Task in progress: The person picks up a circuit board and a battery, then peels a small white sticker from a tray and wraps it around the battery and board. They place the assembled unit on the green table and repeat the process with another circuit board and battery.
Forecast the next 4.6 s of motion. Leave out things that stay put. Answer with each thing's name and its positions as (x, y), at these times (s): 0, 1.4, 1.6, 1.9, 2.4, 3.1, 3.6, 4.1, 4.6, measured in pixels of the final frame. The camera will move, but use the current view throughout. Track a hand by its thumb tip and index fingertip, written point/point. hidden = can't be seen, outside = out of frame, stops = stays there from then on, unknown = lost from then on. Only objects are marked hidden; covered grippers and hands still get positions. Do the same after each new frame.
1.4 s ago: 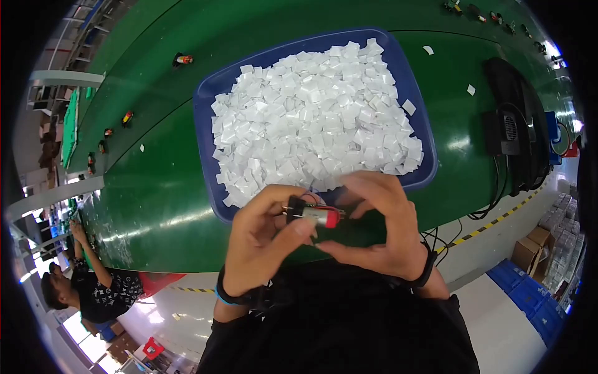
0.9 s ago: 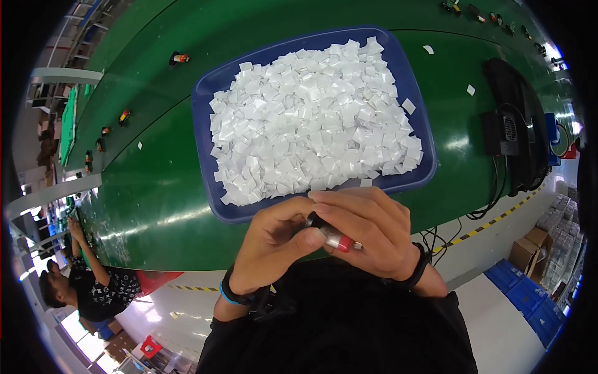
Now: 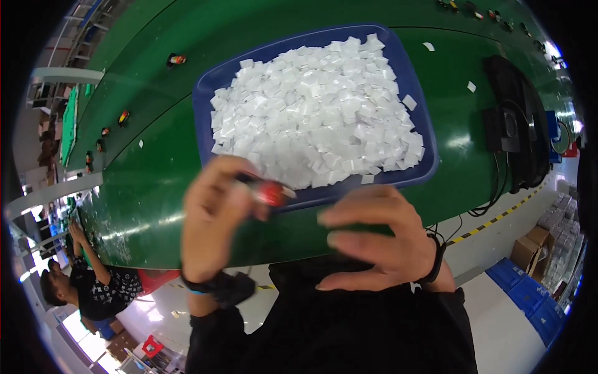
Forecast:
red-capped battery with circuit board: (265, 191) (169, 77) stops
red-capped battery with circuit board: (448, 5) (439, 1) outside (306, 174) (322, 178) (335, 187) (300, 174) (324, 182) (338, 210)
small white sticker backing: hidden hidden (388, 22) (330, 199) (347, 203) (347, 207) (382, 101) hidden hidden
left hand: (244, 190)/(253, 174) (218, 174)/(226, 163) (247, 172)/(237, 145) (307, 212)/(297, 179) (295, 200)/(291, 176) (327, 223)/(326, 196) (309, 205)/(300, 181) (316, 210)/(311, 183) (316, 215)/(323, 198)
right hand: (319, 272)/(329, 233) (443, 2)/outside (407, 28)/(409, 18) (354, 202)/(343, 200) (367, 210)/(361, 207) (355, 207)/(359, 195) (378, 137)/(380, 116) (345, 197)/(340, 169) (349, 219)/(350, 204)

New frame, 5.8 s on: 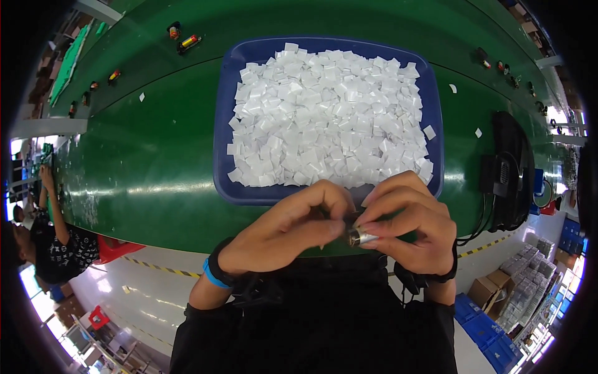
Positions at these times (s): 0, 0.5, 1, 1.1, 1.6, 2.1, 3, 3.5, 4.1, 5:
red-capped battery with circuit board: (362, 235) (355, 232) (348, 223) (348, 223) (349, 219) (339, 222) (327, 224) (326, 229) (332, 219) (327, 237)
left hand: (336, 229)/(341, 223) (324, 198)/(335, 192) (332, 229)/(348, 202) (334, 233)/(347, 204) (340, 239)/(348, 203) (339, 240)/(348, 206) (329, 233)/(332, 201) (335, 243)/(337, 208) (333, 231)/(339, 202) (328, 244)/(333, 223)
right hand: (360, 247)/(374, 232) (355, 245)/(365, 238) (360, 232)/(366, 229) (362, 232)/(367, 228) (364, 233)/(368, 224) (366, 233)/(359, 224) (344, 238)/(361, 215) (350, 235)/(362, 220) (342, 236)/(363, 206) (342, 251)/(360, 222)

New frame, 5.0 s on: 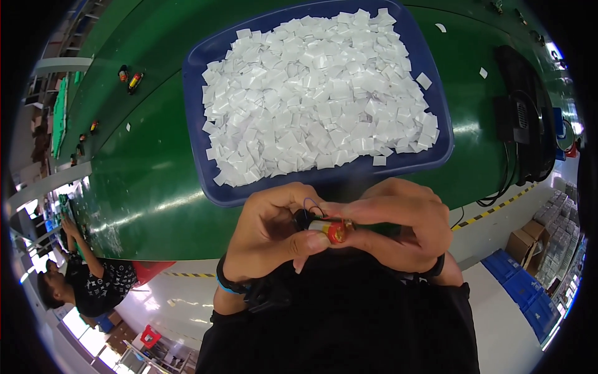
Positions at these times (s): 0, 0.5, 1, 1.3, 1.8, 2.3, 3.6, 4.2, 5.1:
red-capped battery with circuit board: (324, 226) (317, 176) (176, 32) (171, 29) stops
red-capped battery with circuit board: outside outside outside outside (377, 88) (351, 140) (318, 177) (310, 168) (330, 207)
left hand: (319, 237)/(323, 212) (322, 184)/(320, 154) (168, 28)/(159, 44) (151, 56)/(166, 52) (266, 176)/(254, 134) (327, 184)/(324, 145) (329, 216)/(321, 182) (314, 205)/(303, 166) (326, 209)/(323, 181)
right hand: (338, 242)/(348, 208) (349, 221)/(366, 179) (425, 10)/outside outside (393, 102)/(378, 37) (369, 181)/(391, 116) (350, 201)/(363, 189) (351, 166)/(344, 130) (345, 211)/(346, 192)

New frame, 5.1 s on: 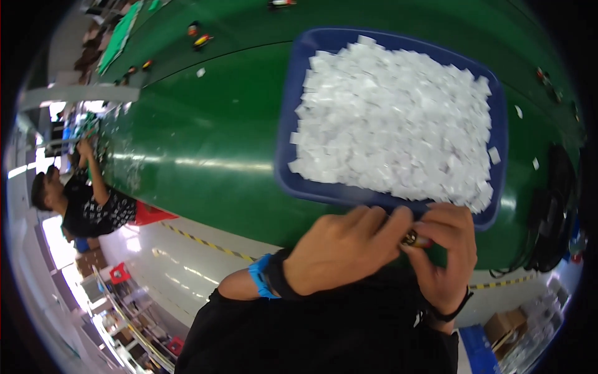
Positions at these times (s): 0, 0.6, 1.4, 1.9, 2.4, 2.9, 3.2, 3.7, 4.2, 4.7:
red-capped battery with circuit board: (414, 238) (388, 242) (394, 241) (396, 230) (399, 242) (402, 251) (403, 255) (397, 251) (385, 256) (398, 232)
left hand: (383, 235)/(396, 210) (380, 234)/(381, 227) (373, 248)/(396, 224) (391, 246)/(397, 212) (393, 253)/(405, 218) (398, 259)/(410, 227) (396, 263)/(410, 235) (389, 263)/(407, 234) (390, 271)/(392, 253) (393, 244)/(407, 227)
right hand: (402, 243)/(419, 229) (397, 253)/(399, 250) (400, 253)/(411, 250) (404, 249)/(434, 236) (396, 259)/(420, 240) (402, 261)/(420, 245) (401, 267)/(416, 251) (399, 270)/(423, 261) (383, 277)/(405, 258) (392, 270)/(424, 247)

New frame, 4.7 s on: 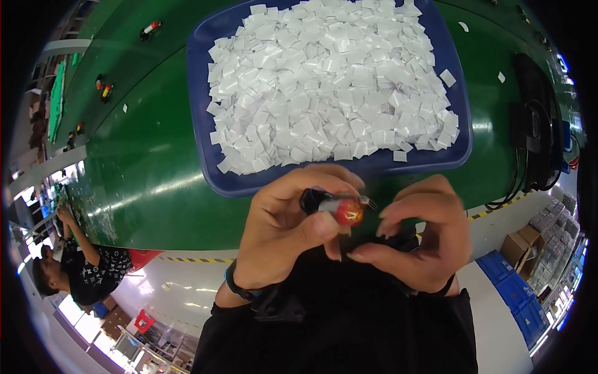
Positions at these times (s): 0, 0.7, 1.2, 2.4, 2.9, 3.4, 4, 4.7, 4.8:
red-capped battery with circuit board: (336, 208) (355, 215) (359, 210) (333, 248) (349, 254) (345, 245) (343, 242) (342, 246) (346, 242)
left hand: (331, 225)/(349, 196) (336, 227)/(353, 213) (346, 222)/(360, 212) (346, 259)/(341, 229) (358, 264)/(339, 237) (359, 264)/(337, 238) (359, 264)/(340, 232) (359, 259)/(346, 230) (364, 258)/(351, 225)
right hand: (348, 250)/(376, 216) (354, 231)/(371, 227) (367, 219)/(396, 197) (344, 263)/(333, 226) (346, 253)/(347, 228) (344, 256)/(358, 232) (355, 245)/(359, 226) (362, 247)/(363, 235) (365, 242)/(366, 231)

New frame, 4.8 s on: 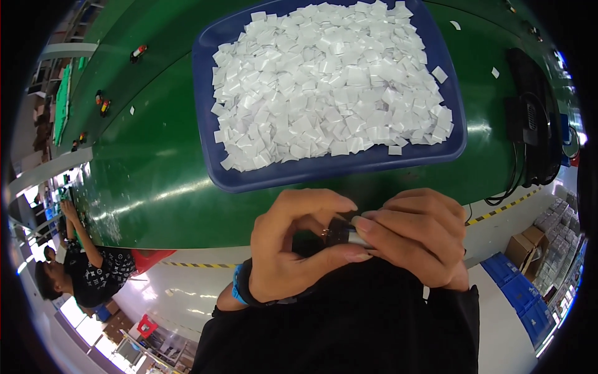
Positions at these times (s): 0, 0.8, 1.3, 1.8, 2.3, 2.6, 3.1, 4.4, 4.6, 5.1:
red-capped battery with circuit board: (346, 233) (358, 227) (359, 229) (361, 226) (358, 239) (363, 240) (358, 236) (344, 207) (344, 211) (351, 215)
left hand: (364, 250)/(350, 215) (347, 241)/(350, 221) (348, 238)/(355, 219) (355, 235)/(358, 221) (356, 258)/(338, 216) (355, 255)/(333, 204) (353, 253)/(330, 203) (341, 217)/(331, 189) (340, 219)/(325, 191) (341, 216)/(320, 192)
right hand: (365, 234)/(365, 220) (391, 221)/(394, 200) (382, 220)/(389, 212) (382, 212)/(386, 205) (373, 233)/(376, 223) (379, 233)/(380, 218) (366, 231)/(371, 216) (349, 224)/(354, 189) (350, 226)/(356, 193) (342, 232)/(350, 199)

